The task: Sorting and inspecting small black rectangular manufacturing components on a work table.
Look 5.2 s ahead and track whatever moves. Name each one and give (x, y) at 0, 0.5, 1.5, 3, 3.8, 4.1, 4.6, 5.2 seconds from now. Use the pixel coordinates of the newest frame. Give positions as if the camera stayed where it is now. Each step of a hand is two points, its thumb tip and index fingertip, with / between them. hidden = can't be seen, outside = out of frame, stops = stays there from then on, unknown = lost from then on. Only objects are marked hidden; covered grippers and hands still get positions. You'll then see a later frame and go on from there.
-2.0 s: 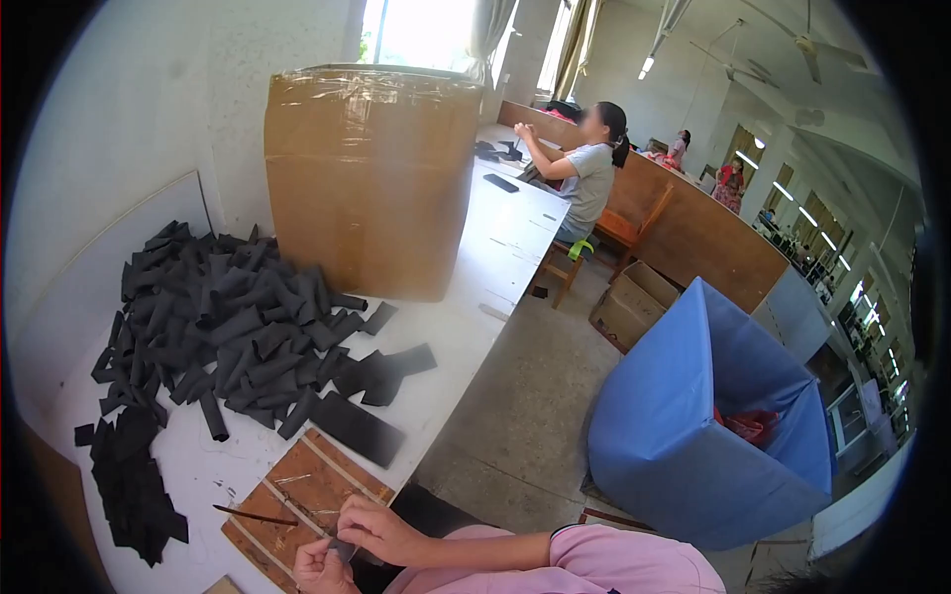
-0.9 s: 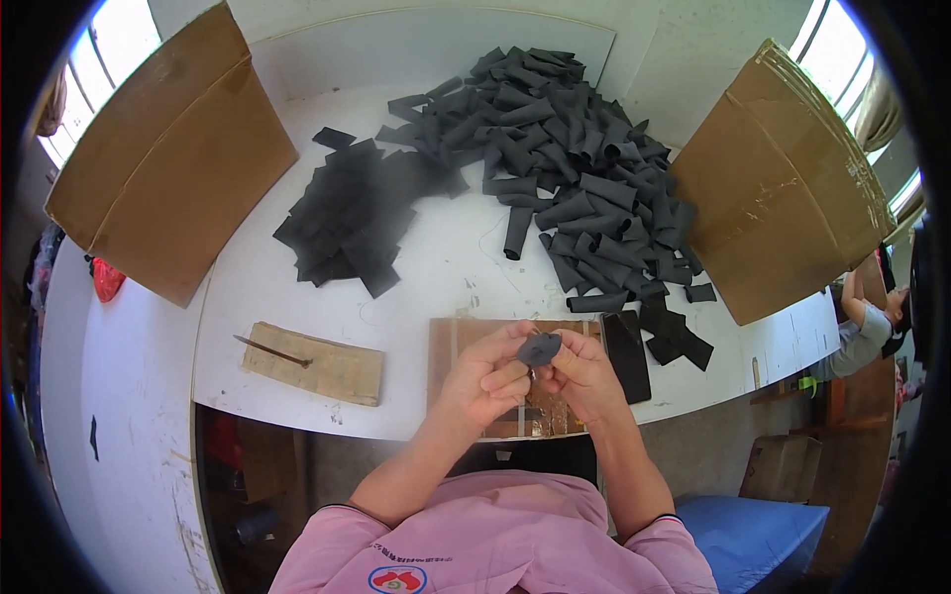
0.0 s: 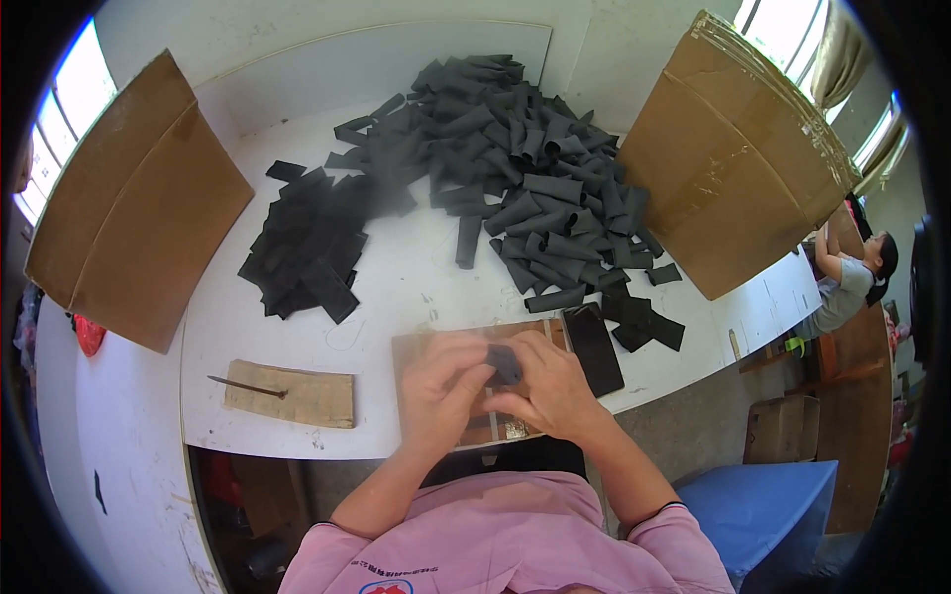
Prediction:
black fabric sleeve: (504, 364) (486, 357) (470, 354) (476, 361) (477, 365) (538, 306) hidden hidden
black fabric sleeve: (331, 293) (331, 293) (331, 293) (331, 293) (331, 293) (331, 293) (370, 305) (518, 408)
left hand: (485, 367)/(490, 357) (483, 358)/(489, 353) (464, 359)/(472, 352) (464, 360)/(471, 346) (447, 354)/(450, 351) (393, 314)/(393, 312) (364, 314)/(362, 310) (492, 417)/(480, 403)
right hand: (494, 380)/(507, 359) (480, 375)/(506, 372) (473, 377)/(503, 372) (487, 377)/(501, 369) (478, 379)/(496, 377) (517, 336)/(532, 346) (498, 420)/(500, 416) (511, 409)/(522, 405)

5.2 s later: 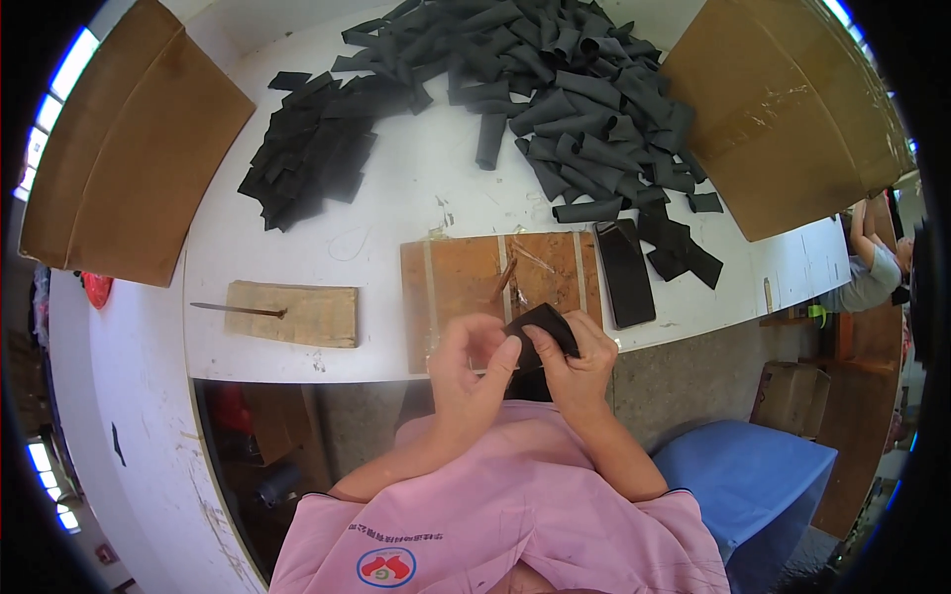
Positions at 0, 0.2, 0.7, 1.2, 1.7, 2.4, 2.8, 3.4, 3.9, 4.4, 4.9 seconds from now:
black fabric sleeve: (541, 334) (548, 343) (532, 338) (517, 340) (484, 311) (497, 324) (481, 315) (469, 349) (520, 312) (498, 274) (487, 274)
left hand: (510, 341)/(496, 325) (525, 349)/(515, 344) (503, 343)/(506, 337) (511, 344)/(513, 343) (498, 336)/(491, 320) (485, 359)/(486, 325) (476, 326)/(464, 292) (456, 349)/(455, 317) (437, 269)/(522, 213) (475, 262)/(492, 241) (470, 281)/(474, 231)
right hand: (532, 333)/(545, 329) (542, 331)/(554, 335) (557, 344)/(552, 328) (513, 369)/(528, 336) (527, 336)/(527, 324) (506, 328)/(501, 336) (501, 317)/(502, 317) (499, 331)/(499, 344) (542, 253)/(545, 271) (511, 262)/(514, 280) (489, 259)/(490, 283)

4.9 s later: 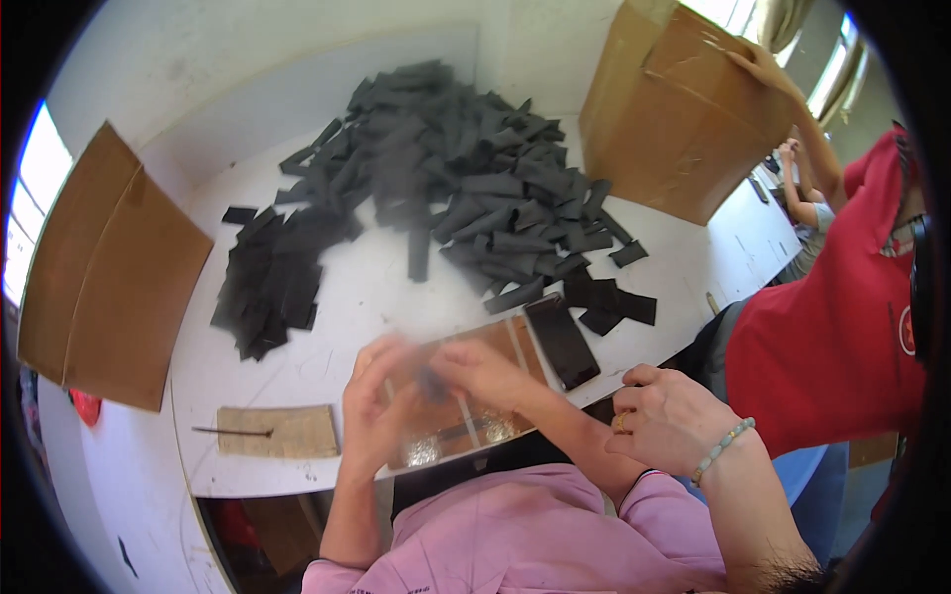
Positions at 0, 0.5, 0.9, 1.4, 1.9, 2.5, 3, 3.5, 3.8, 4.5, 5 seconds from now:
black fabric sleeve: (431, 377) (408, 378) (440, 371) (444, 374) (464, 377) (441, 375) (438, 378) (495, 169) (472, 192) stops
bunch of flat black fabric pieces: (608, 301) (608, 301) (608, 301) (608, 301) (608, 301) (608, 301) (608, 301) (608, 301) (608, 301) (597, 317) (468, 288)
left hand: (415, 387)/(408, 347) (401, 381)/(401, 379) (414, 381)/(412, 373) (454, 385)/(453, 368) (471, 382)/(462, 378) (414, 376)/(417, 360) (406, 370)/(413, 359) (388, 363)/(395, 360) (372, 373)/(378, 373) (375, 360)/(378, 358) (374, 360)/(377, 358)
right hand: (429, 364)/(435, 384) (425, 425)/(443, 360) (443, 391)/(455, 373) (447, 390)/(462, 382) (448, 391)/(455, 384) (442, 392)/(461, 387) (438, 395)/(462, 392) (452, 246)/(465, 268) (505, 347)/(510, 350) (601, 312)/(612, 302) (470, 287)/(478, 275)

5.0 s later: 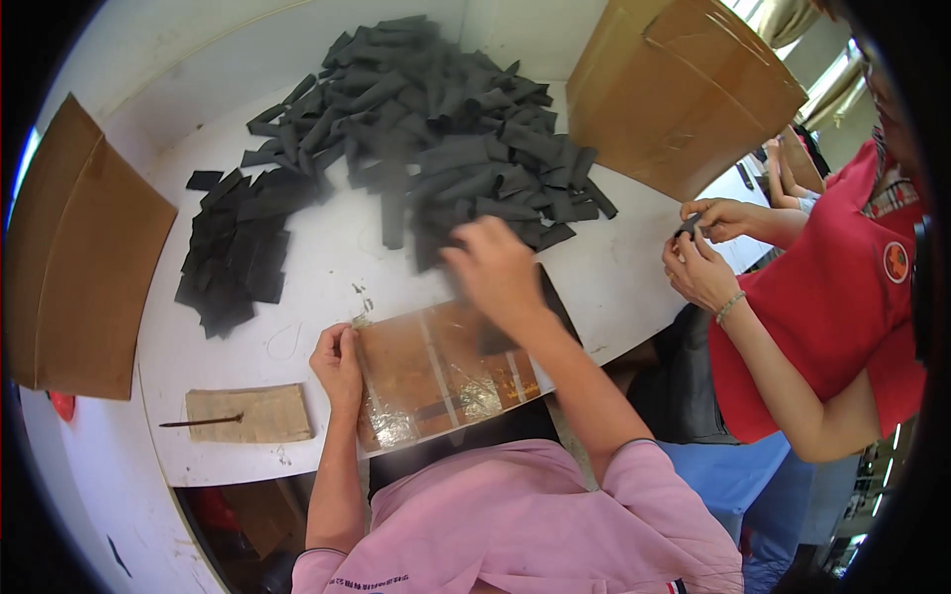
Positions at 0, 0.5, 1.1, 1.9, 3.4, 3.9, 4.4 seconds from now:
bunch of flat black fabric pieces: (453, 255) (390, 239) hidden hidden hidden hidden hidden
black fabric sleeve: hidden hidden (510, 342) (516, 368) (502, 350) (478, 343) (431, 363)
left hand: (348, 331)/(351, 329) (347, 334)/(350, 331) (481, 395)/(482, 374) (505, 385)/(494, 376) (489, 397)/(482, 389) (461, 381)/(460, 373) (439, 406)/(426, 375)
right hand: (455, 255)/(464, 242) (398, 245)/(407, 241) (540, 346)/(543, 354) (514, 374)/(533, 374) (487, 415)/(502, 373) (484, 385)/(489, 371) (458, 397)/(457, 394)

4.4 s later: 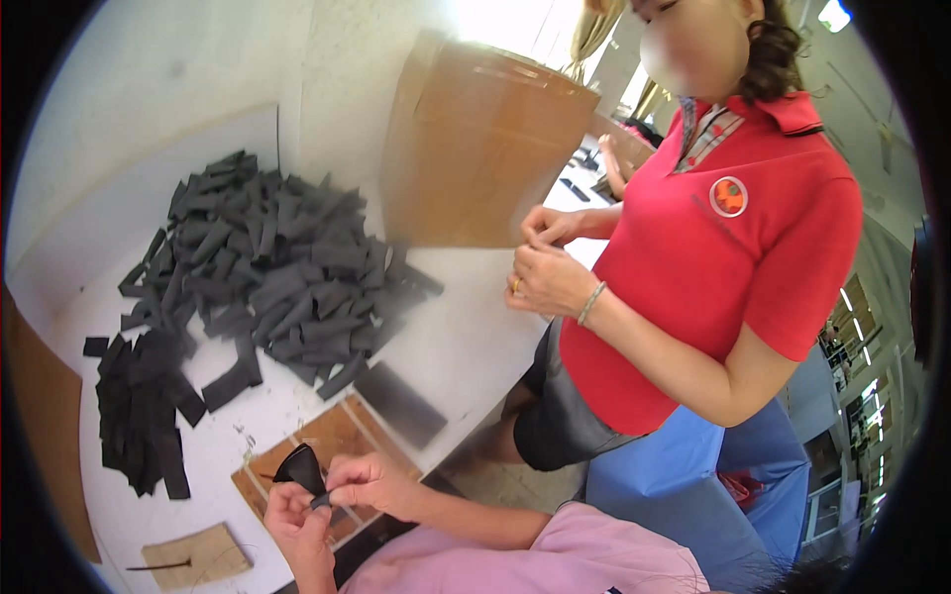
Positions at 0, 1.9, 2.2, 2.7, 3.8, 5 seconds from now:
black fabric sleeve: (303, 474) (275, 516) (260, 444) (250, 459) (304, 467) (294, 467)
left hand: (324, 508)/(303, 485) (248, 470)/(256, 450) (246, 441)/(255, 419) (234, 460)/(243, 427) (258, 468)/(263, 456) (268, 479)/(265, 474)
right hand: (335, 496)/(335, 494) (274, 475)/(291, 480) (264, 412)/(275, 428) (258, 444)/(273, 459) (285, 451)/(296, 462) (304, 481)/(311, 466)

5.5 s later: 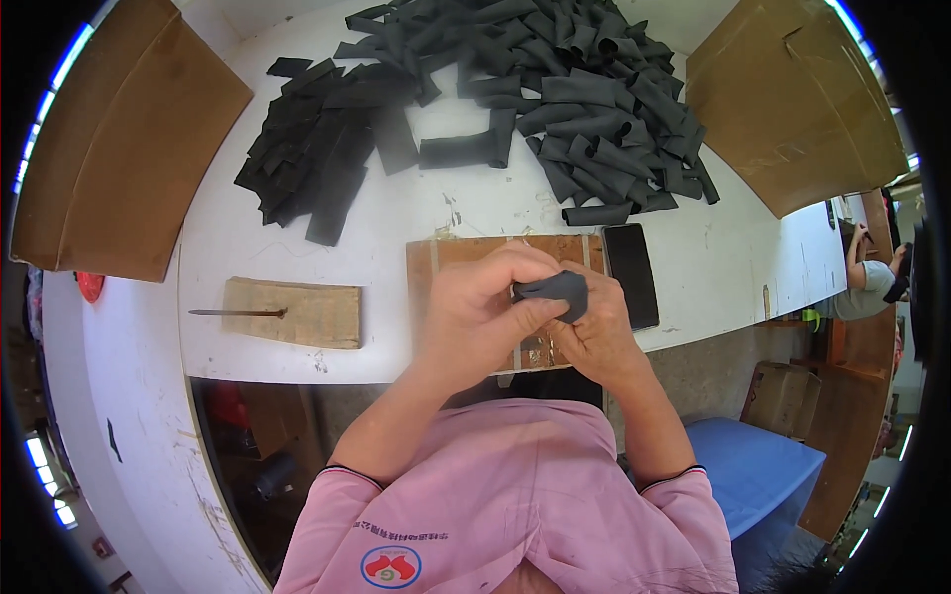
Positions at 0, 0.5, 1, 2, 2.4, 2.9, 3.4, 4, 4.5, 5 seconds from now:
black fabric sleeve: (556, 294) (538, 288) (514, 285) (592, 246) (510, 85) stops
black fabric sleeve: (395, 143) (395, 143) (395, 143) (395, 143) (395, 143) (400, 160) (510, 357) (550, 336) (530, 310) (536, 294)
left hand: (559, 306)/(560, 285) (562, 302)/(563, 286) (480, 267)/(493, 260) (519, 266)/(528, 261) (402, 158)/(385, 155) (391, 161)/(383, 162) (483, 359)/(477, 334) (540, 334)/(532, 333) (530, 344)/(528, 343) (529, 343)/(523, 317)
right hand: (529, 307)/(537, 294) (516, 309)/(518, 291) (509, 305)/(534, 303) (563, 293)/(555, 276) (606, 227)/(601, 231) (570, 331)/(565, 338) (503, 367)/(509, 360) (569, 340)/(567, 330) (527, 375)/(546, 333) (541, 335)/(544, 330)

